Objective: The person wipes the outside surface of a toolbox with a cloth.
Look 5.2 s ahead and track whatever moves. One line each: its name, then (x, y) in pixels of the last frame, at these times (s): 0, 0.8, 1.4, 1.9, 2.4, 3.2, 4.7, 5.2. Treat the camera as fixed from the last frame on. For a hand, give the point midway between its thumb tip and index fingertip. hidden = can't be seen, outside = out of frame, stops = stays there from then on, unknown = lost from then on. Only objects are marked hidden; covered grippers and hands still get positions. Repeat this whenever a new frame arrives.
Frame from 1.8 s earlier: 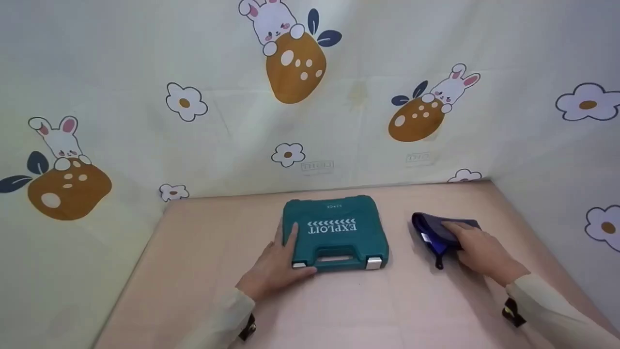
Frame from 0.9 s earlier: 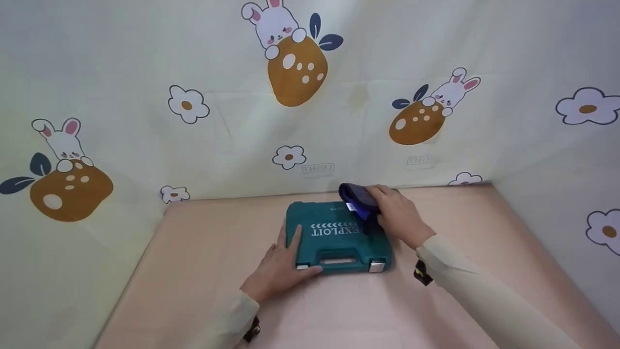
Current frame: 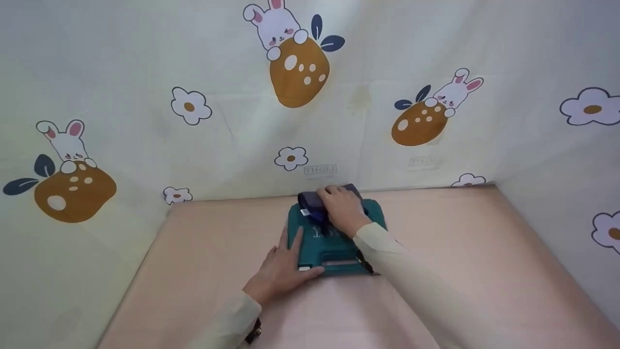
dark blue folded cloth: (324, 204) (313, 206) (314, 206) (322, 205) (323, 205) (327, 204) (359, 202) (359, 202)
right hand: (318, 200) (304, 209) (307, 209) (315, 209) (317, 207) (321, 210) (353, 205) (357, 205)

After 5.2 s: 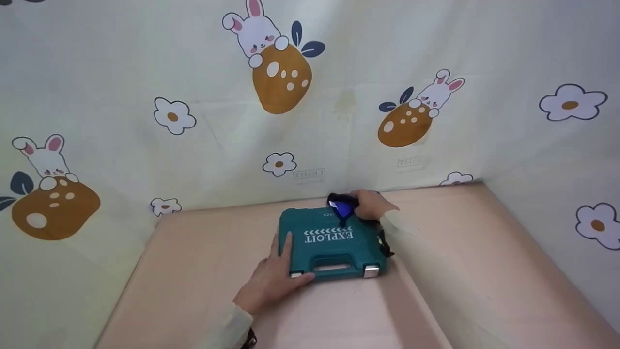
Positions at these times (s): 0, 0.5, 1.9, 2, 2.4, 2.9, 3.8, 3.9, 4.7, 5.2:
dark blue folded cloth: (350, 205) (357, 204) (374, 217) (375, 218) (378, 225) (381, 237) (382, 246) (382, 246) (376, 237) (351, 210)
right hand: (348, 208) (353, 206) (372, 217) (372, 219) (374, 228) (377, 238) (379, 249) (379, 250) (380, 239) (352, 208)

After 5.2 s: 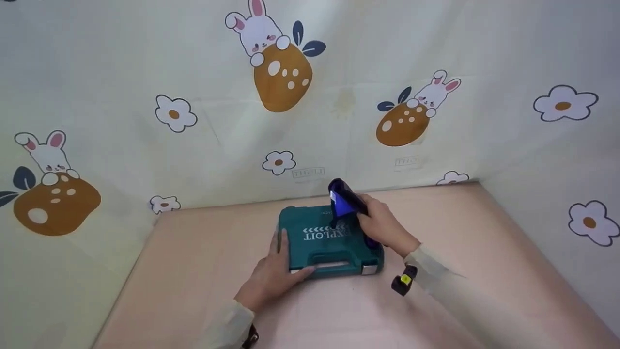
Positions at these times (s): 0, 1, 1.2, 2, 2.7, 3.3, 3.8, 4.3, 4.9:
dark blue folded cloth: (350, 207) (298, 216) (298, 215) (299, 214) (304, 216) (320, 215) (336, 211) (341, 211) (348, 211)
right hand: (350, 205) (289, 221) (290, 224) (291, 225) (299, 226) (319, 224) (332, 220) (336, 217) (342, 217)

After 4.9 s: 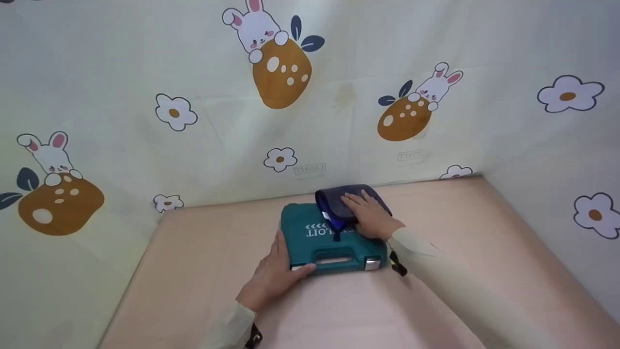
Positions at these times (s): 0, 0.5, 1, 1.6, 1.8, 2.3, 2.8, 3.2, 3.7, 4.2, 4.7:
dark blue folded cloth: (350, 207) (350, 208) (340, 213) (311, 220) (311, 220) (309, 225) (310, 234) (317, 244) (331, 247) (347, 249) (364, 237)
right hand: (345, 213) (341, 221) (328, 225) (300, 235) (299, 236) (300, 243) (306, 251) (324, 256) (341, 261) (359, 257) (381, 243)

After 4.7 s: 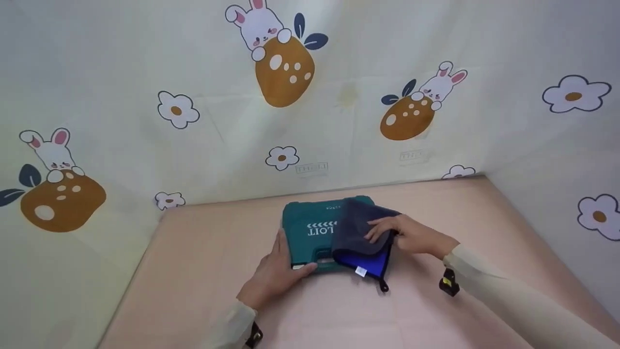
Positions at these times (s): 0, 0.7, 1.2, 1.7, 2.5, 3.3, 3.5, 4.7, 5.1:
dark blue folded cloth: (365, 237) (365, 234) (347, 241) (313, 268) (314, 279) (324, 278) (333, 276) (381, 267) (403, 258)
right hand: (383, 243) (366, 251) (340, 255) (305, 293) (307, 301) (322, 298) (331, 296) (383, 286) (406, 272)

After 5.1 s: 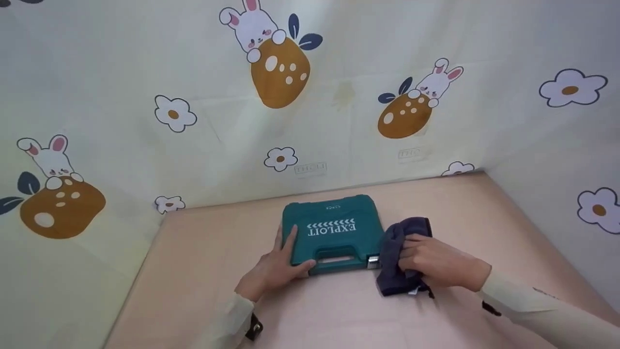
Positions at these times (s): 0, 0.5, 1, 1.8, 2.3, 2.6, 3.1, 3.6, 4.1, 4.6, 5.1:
dark blue folded cloth: (403, 256) (410, 213) (351, 203) (312, 226) (264, 215) (255, 214) (276, 207) (278, 208) (275, 210) (274, 218) (273, 230)
left hand: (302, 245) (299, 242) (316, 211) (294, 214) (245, 210) (235, 211) (271, 211) (279, 222) (276, 225) (273, 231) (270, 243)
right hand: (407, 270) (409, 203) (353, 189) (326, 260) (357, 247) stops

